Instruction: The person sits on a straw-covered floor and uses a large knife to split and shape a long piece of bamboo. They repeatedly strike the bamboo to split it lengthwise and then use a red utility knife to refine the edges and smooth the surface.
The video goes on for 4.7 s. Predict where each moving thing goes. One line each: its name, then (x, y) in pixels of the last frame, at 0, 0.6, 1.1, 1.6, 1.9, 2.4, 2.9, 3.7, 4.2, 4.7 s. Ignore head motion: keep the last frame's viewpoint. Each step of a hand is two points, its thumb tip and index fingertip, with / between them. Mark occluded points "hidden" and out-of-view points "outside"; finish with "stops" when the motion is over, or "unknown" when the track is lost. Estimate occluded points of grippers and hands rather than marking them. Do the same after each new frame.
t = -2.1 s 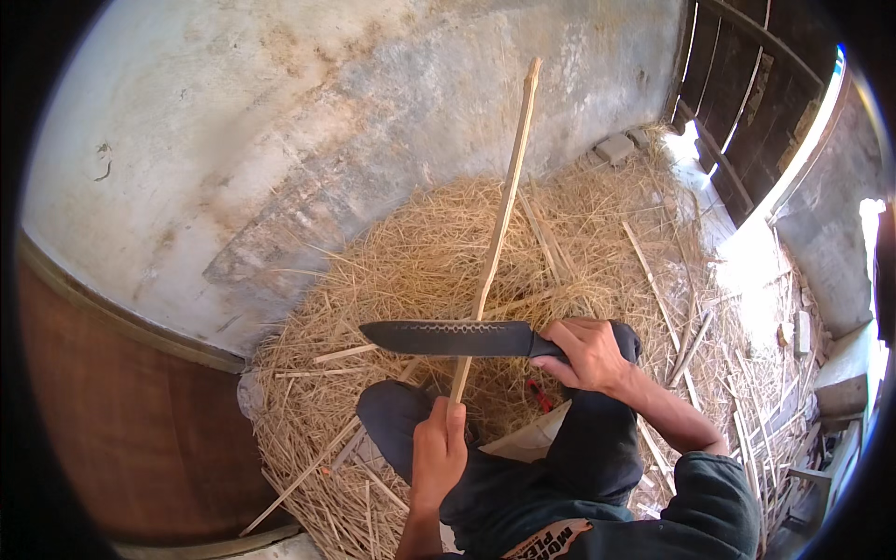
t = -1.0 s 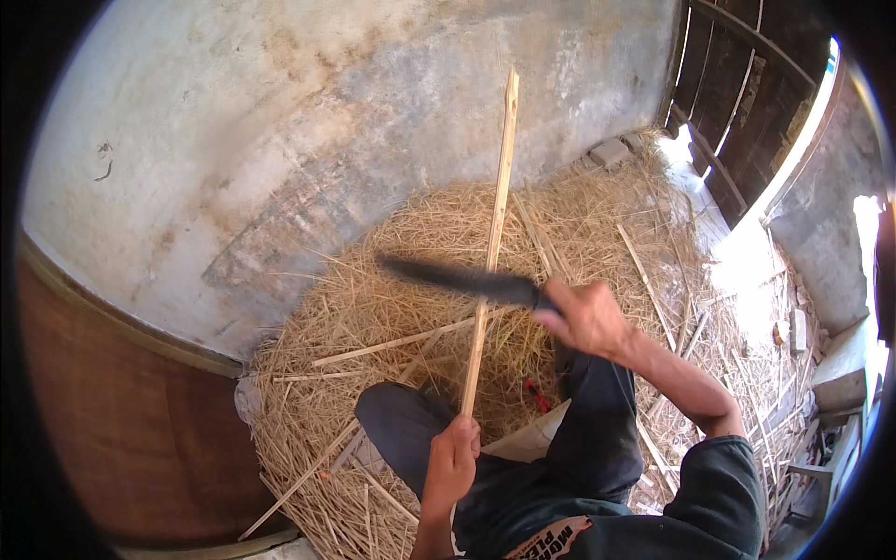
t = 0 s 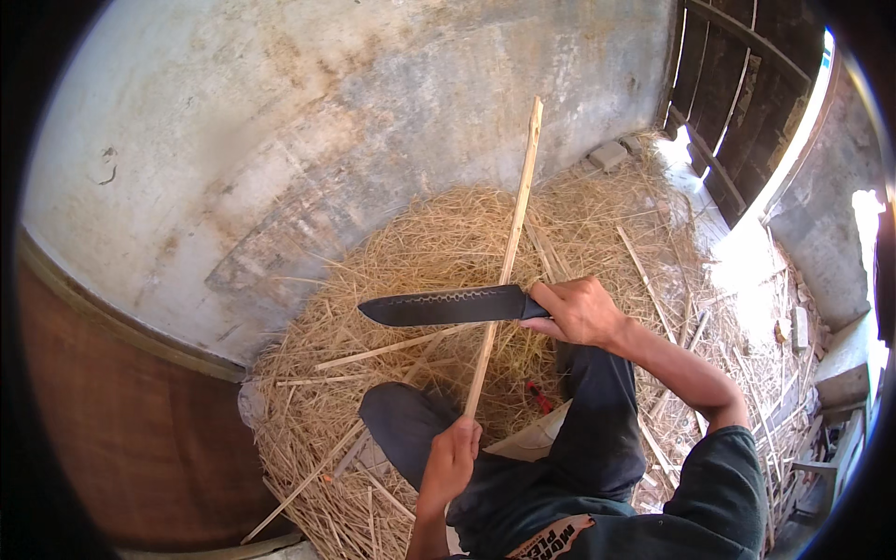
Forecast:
long split bamboo strip: (507, 272) (497, 298) (504, 309) (471, 296) (471, 299) (499, 275) (494, 279) (507, 278) (487, 285) (372, 363)
large black knife: (469, 305) (558, 165) (564, 153) (574, 160) (542, 196) (466, 362) (469, 357) (479, 336) (534, 238) (570, 274)
left hand: (464, 419)/(474, 443) (460, 441)/(468, 461) (444, 446)/(458, 481) (421, 452)/(440, 490) (427, 437)/(460, 472) (463, 422)/(479, 434) (467, 413)/(477, 428) (467, 416)/(469, 428) (453, 407)/(450, 420) (374, 373)/(356, 382)
right hand: (523, 324)/(542, 302) (579, 206)/(592, 219) (600, 210)/(603, 229) (608, 222)/(607, 243) (586, 265)/(591, 266) (524, 384)/(541, 358) (526, 370)/(548, 346) (530, 358)/(547, 332) (570, 299)/(573, 325) (585, 316)/(568, 339)

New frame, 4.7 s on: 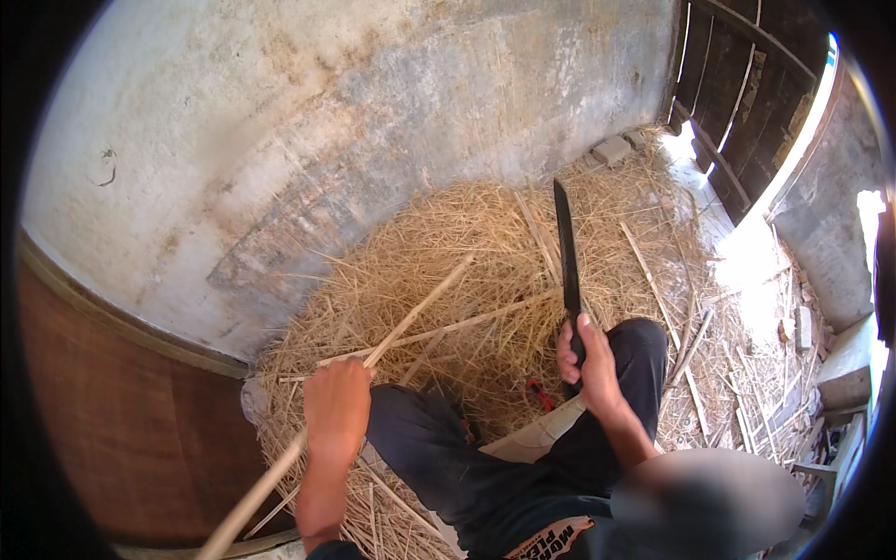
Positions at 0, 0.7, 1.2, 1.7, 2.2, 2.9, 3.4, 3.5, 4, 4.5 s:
long split bamboo strip: (370, 363) (386, 274) (374, 274) (379, 281) (380, 292) (388, 288) (383, 288) (384, 290) (386, 285) (379, 290)
large black knife: (570, 273) (477, 300) (470, 297) (461, 292) (461, 290) (462, 303) (465, 296) (460, 291) (457, 281) (468, 309)
left hand: (372, 373)/(354, 381) (429, 294)/(422, 290) (417, 292)/(410, 287) (414, 297)/(412, 298) (416, 306)/(414, 309) (422, 302)/(419, 306) (421, 300)/(417, 305) (420, 303)/(418, 308) (424, 296)/(422, 301) (413, 303)/(411, 306)
right hand: (585, 315)/(567, 339) (489, 325)/(482, 345) (476, 321)/(477, 336) (480, 313)/(478, 336) (478, 317)/(481, 335) (475, 331)/(480, 342) (479, 324)/(478, 339) (476, 325)/(470, 343) (472, 312)/(472, 329) (476, 336)/(481, 351)

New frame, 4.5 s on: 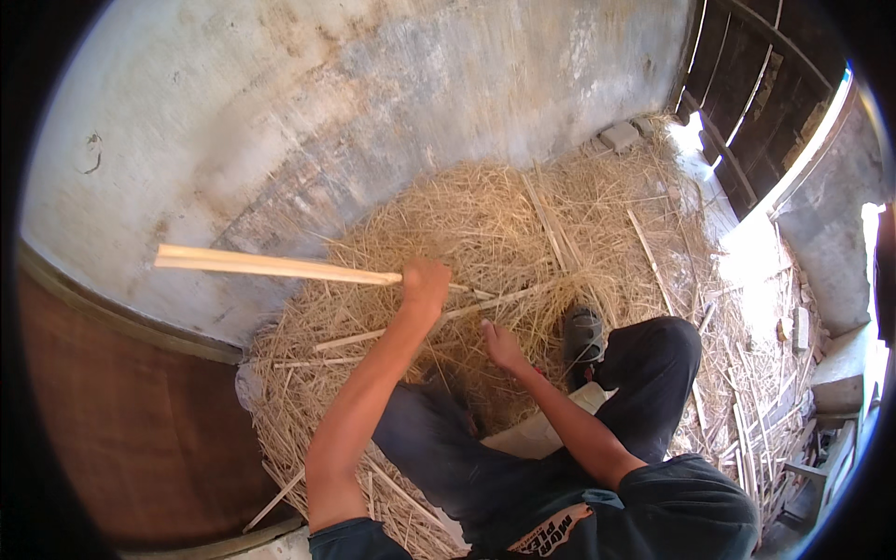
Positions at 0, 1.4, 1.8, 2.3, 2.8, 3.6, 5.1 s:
long split bamboo strip: (385, 279) (422, 341) (440, 297) (446, 308) (486, 272) (483, 283) (475, 276)
large black knife: (476, 298) (470, 268) (431, 299) (563, 151) (472, 312) (528, 233) (480, 343)
left hand: (421, 293)/(420, 296) (406, 399)/(393, 411) (417, 399)/(410, 415) (416, 422)/(429, 441) (442, 403)/(467, 431) (443, 412)/(471, 439) (471, 402)/(470, 414)
right hand: (484, 326)/(488, 341) (490, 298)/(495, 291) (489, 308)/(500, 291) (587, 186)/(590, 214) (542, 342)/(557, 317) (582, 290)/(594, 279) (558, 376)/(571, 346)

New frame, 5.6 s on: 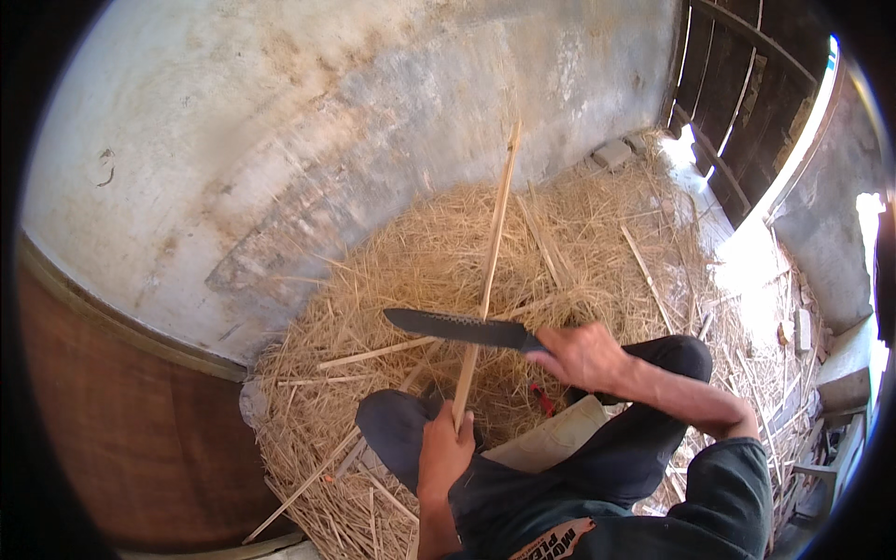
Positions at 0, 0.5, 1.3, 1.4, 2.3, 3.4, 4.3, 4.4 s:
long split bamboo strip: (486, 297) (490, 286) (499, 292) (501, 302) (497, 312) (481, 287) (508, 287) (506, 280)
large black knife: (479, 332) (479, 354) (485, 339) (507, 257) (484, 300) (465, 350) (573, 161) (582, 153)
left hand: (471, 415)/(462, 419) (481, 412)/(472, 416) (484, 424)/(477, 434) (481, 432)/(472, 441) (479, 438)/(468, 444) (478, 405)/(464, 414) (521, 452)/(504, 430) (548, 469)/(538, 440)
right hand: (531, 355)/(548, 335) (531, 375)/(551, 356) (539, 351)/(559, 330) (561, 288)/(583, 276) (544, 305)/(551, 280) (536, 355)/(548, 335) (534, 218)/(551, 220) (539, 206)/(557, 209)

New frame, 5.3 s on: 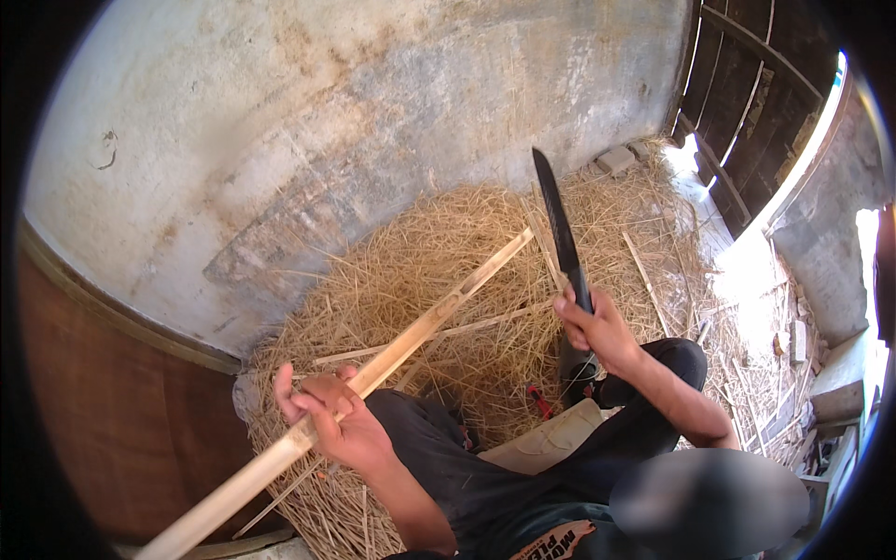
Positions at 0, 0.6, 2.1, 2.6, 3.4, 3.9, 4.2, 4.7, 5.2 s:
long split bamboo strip: (378, 368) (355, 289) (359, 243) (343, 243) (372, 224) (364, 232) (361, 234) (357, 239) (355, 248)
large black knife: (561, 235) (538, 314) (467, 312) (482, 301) (484, 330) (468, 318) (510, 245) (491, 320) (482, 289)
left hand: (300, 399)/(284, 361) (382, 267)/(392, 253) (358, 262)/(403, 256) (227, 160)/(276, 148) (288, 147)/(328, 184) (291, 153)/(329, 191) (284, 154)/(323, 193) (274, 161)/(314, 197) (270, 178)/(312, 210)
right hand: (556, 302)/(573, 304) (541, 355)/(540, 369) (484, 343)/(480, 358) (494, 340)/(486, 354) (492, 355)/(492, 373) (490, 343)/(487, 361) (515, 305)/(501, 319) (507, 346)/(499, 365) (499, 321)/(490, 339)

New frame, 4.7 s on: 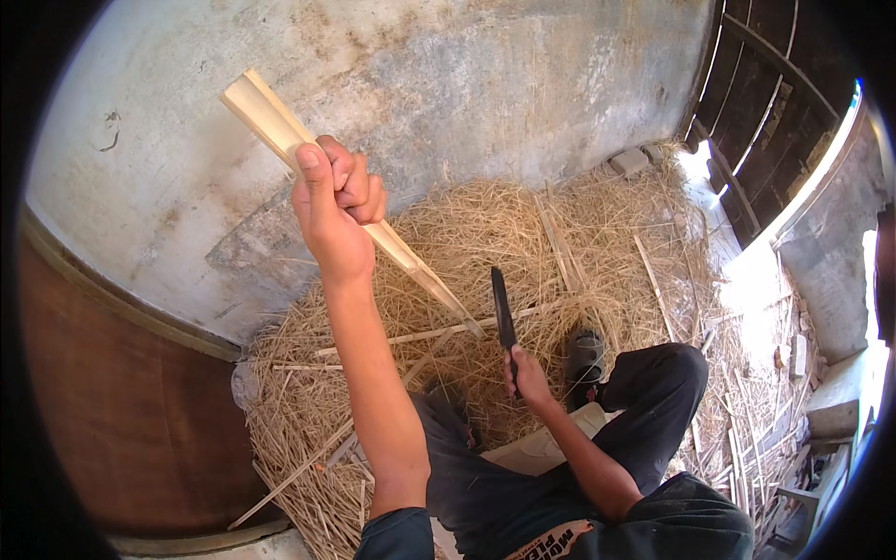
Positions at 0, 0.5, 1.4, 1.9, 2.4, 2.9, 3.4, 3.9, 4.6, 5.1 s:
long split bamboo strip: (384, 235) (381, 244) (383, 250) (371, 261) (360, 262) (351, 263) (346, 265) (347, 267) (362, 252) (359, 254)
large black knife: (504, 319) (499, 288) (492, 349) (533, 276) (564, 287) (516, 302) (523, 271) (504, 266) (516, 278) (502, 259)
left hand: (294, 143)/(336, 186) (289, 162)/(333, 200) (289, 167)/(336, 209) (270, 190)/(320, 224) unknown
right hand: (519, 346)/(510, 364) (514, 321)/(504, 339) (497, 366)/(498, 377) (527, 330)/(509, 351) (540, 330)/(519, 343) (525, 331)/(505, 347) (534, 319)/(509, 337) (516, 315)/(504, 336) (523, 330)/(506, 350) (509, 315)/(495, 339)

